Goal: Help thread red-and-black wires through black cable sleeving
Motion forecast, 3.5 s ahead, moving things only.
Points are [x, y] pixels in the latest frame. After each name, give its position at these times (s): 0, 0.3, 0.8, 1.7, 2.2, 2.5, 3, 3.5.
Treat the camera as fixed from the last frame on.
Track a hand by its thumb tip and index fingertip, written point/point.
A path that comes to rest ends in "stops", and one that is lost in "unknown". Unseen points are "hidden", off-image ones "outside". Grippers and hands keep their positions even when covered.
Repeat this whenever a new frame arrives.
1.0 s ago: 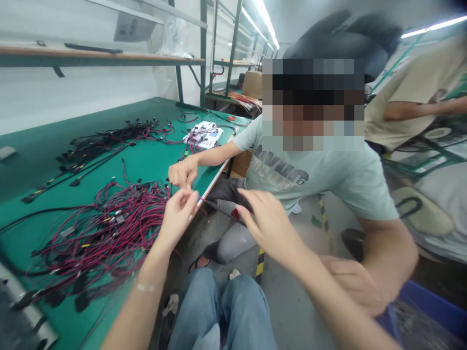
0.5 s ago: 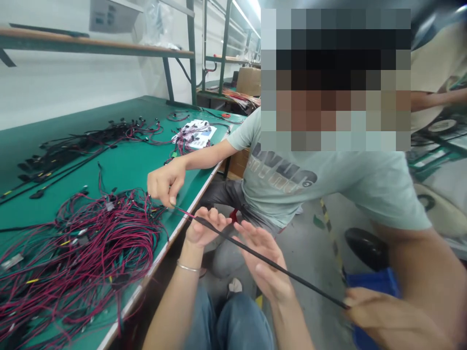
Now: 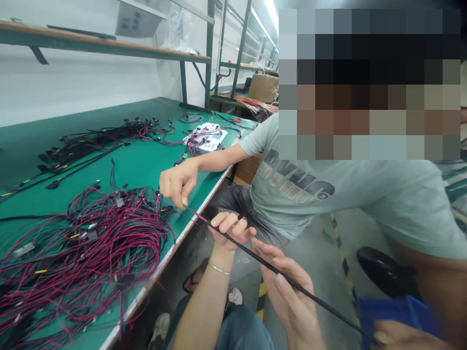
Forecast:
black sleeved cable: [277, 271] [280, 271] [292, 279] [304, 274] outside hidden hidden hidden
left hand: [212, 227]/[217, 226] [217, 223]/[215, 219] [206, 229]/[211, 217] [204, 200]/[210, 199] [201, 305]/[196, 303] unknown
right hand: [278, 278]/[276, 263] [275, 270]/[278, 260] [293, 272]/[277, 255] [432, 346]/[393, 312] unknown

